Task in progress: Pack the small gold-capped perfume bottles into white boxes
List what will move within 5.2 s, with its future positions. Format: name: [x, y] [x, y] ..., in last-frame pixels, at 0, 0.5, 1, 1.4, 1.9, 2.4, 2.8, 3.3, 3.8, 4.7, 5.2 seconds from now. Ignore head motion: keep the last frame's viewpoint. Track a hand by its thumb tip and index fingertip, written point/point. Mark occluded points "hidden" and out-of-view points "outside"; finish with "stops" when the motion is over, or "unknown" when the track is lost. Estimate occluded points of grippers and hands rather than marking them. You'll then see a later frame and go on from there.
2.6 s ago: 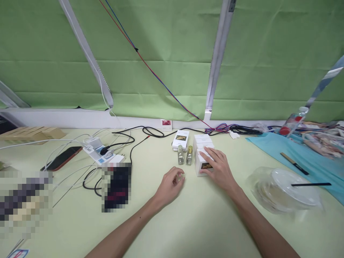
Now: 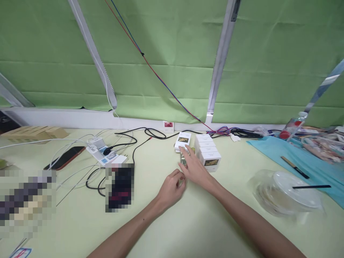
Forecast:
silver-capped glass perfume bottle: [183, 159] [182, 158] [179, 165] [178, 169] [179, 170] [178, 171] [180, 173] [181, 172] [180, 172] [179, 171] [176, 160]
left hand: [183, 180]/[185, 185] [183, 179]/[184, 183] [180, 171]/[175, 166] [181, 171]/[178, 164] [180, 174]/[180, 166] [179, 174]/[179, 167] [179, 175]/[178, 167] [172, 168]/[174, 168] [172, 169]/[174, 168] [174, 153]/[172, 147] [184, 149]/[183, 139]
right hand: [181, 163]/[179, 147] [182, 159]/[180, 148] [184, 158]/[181, 164] [186, 160]/[182, 167] [182, 161]/[185, 167] [178, 163]/[183, 165] [181, 164]/[182, 167] [183, 165]/[182, 170] [183, 171]/[179, 166] [185, 172]/[179, 167] [179, 166]/[177, 152]

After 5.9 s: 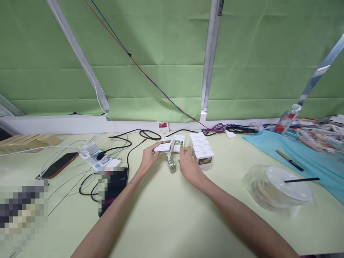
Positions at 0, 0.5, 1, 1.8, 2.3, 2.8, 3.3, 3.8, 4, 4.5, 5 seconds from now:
white perfume box with picture: [165, 146] [156, 146] [160, 168] [145, 161] [146, 162] [149, 163] [159, 166] [160, 167] [160, 168] [163, 171] [165, 174]
silver-capped glass perfume bottle: [171, 164] [171, 164] [171, 164] [171, 164] [171, 164] [170, 159] [174, 154] stops
gold-capped glass perfume bottle: [187, 150] [183, 153] [183, 157] [168, 179] [170, 173] [173, 164] [180, 161] [184, 165] [183, 165] [183, 170] [183, 171]
left hand: [159, 150]/[163, 142] [149, 157]/[152, 145] [150, 174]/[154, 166] [142, 165]/[144, 157] [144, 165]/[146, 158] [147, 165]/[148, 157] [156, 169]/[158, 161] [165, 171]/[166, 175] [165, 173]/[168, 168] [174, 183]/[174, 171] [169, 195]/[169, 164]
right hand: [184, 162]/[182, 146] [183, 162]/[181, 152] [182, 164]/[179, 156] [169, 189]/[163, 183] [171, 182]/[164, 176] [176, 172]/[168, 167] [181, 169]/[175, 162] [186, 173]/[180, 162] [186, 173]/[179, 160] [184, 174]/[180, 158] [182, 173]/[180, 158]

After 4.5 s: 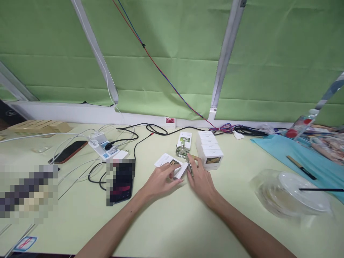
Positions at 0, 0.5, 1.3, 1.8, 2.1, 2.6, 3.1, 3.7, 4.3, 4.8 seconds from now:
white perfume box with picture: [172, 166] [174, 168] [172, 170] [174, 173] [174, 176] [173, 177] [171, 174] [172, 169] stops
left hand: [180, 179]/[181, 167] [174, 190]/[176, 159] [172, 183]/[170, 157] [178, 189]/[181, 162] [177, 190]/[184, 166] [177, 193]/[184, 168] [171, 187]/[176, 162] [174, 181]/[172, 158] [177, 183]/[176, 161] [177, 184]/[177, 161]
right hand: [190, 170]/[187, 155] [188, 169]/[188, 154] [188, 168]/[188, 155] [187, 168]/[188, 154] [188, 169]/[188, 154] [188, 168]/[188, 154] [191, 166]/[191, 153] [193, 166]/[197, 152] [190, 168]/[195, 155] [190, 167]/[196, 155]

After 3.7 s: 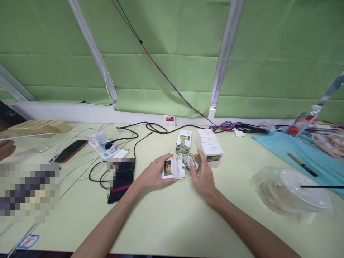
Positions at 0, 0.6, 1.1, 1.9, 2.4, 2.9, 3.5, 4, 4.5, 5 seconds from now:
white perfume box with picture: [171, 168] [171, 169] [172, 170] [167, 161] [166, 157] [165, 157] [166, 158] [167, 158] [168, 160] [171, 165]
gold-capped glass perfume bottle: [191, 162] [188, 166] [188, 167] [188, 170] [187, 170] [184, 169] [182, 170] [183, 168] [187, 167] [192, 161]
left hand: [174, 179]/[172, 156] [177, 182]/[176, 160] [177, 182]/[176, 159] [172, 168]/[167, 150] [172, 165]/[162, 147] [172, 164]/[161, 147] [172, 165]/[162, 147] [171, 165]/[164, 148] [173, 166]/[167, 149] [175, 173]/[171, 152]
right hand: [193, 164]/[197, 150] [189, 166]/[195, 153] [189, 166]/[195, 154] [188, 170]/[186, 156] [184, 172]/[182, 159] [182, 175]/[181, 158] [180, 174]/[181, 158] [184, 174]/[183, 158] [188, 168]/[191, 154] [195, 164]/[203, 151]

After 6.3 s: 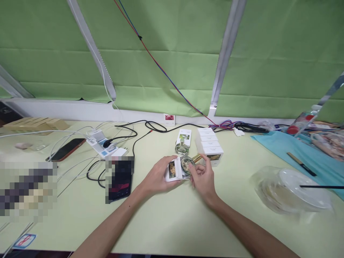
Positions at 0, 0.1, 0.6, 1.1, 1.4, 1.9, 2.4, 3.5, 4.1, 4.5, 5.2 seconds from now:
right hand: [190, 163]/[197, 155] [190, 163]/[197, 156] [189, 164]/[197, 158] [192, 161]/[197, 159] [195, 160]/[197, 161] [196, 160]/[197, 163] [196, 161]/[197, 165] [194, 163]/[197, 167] [194, 163]/[195, 167] [192, 163]/[193, 168] [191, 164]/[193, 170]

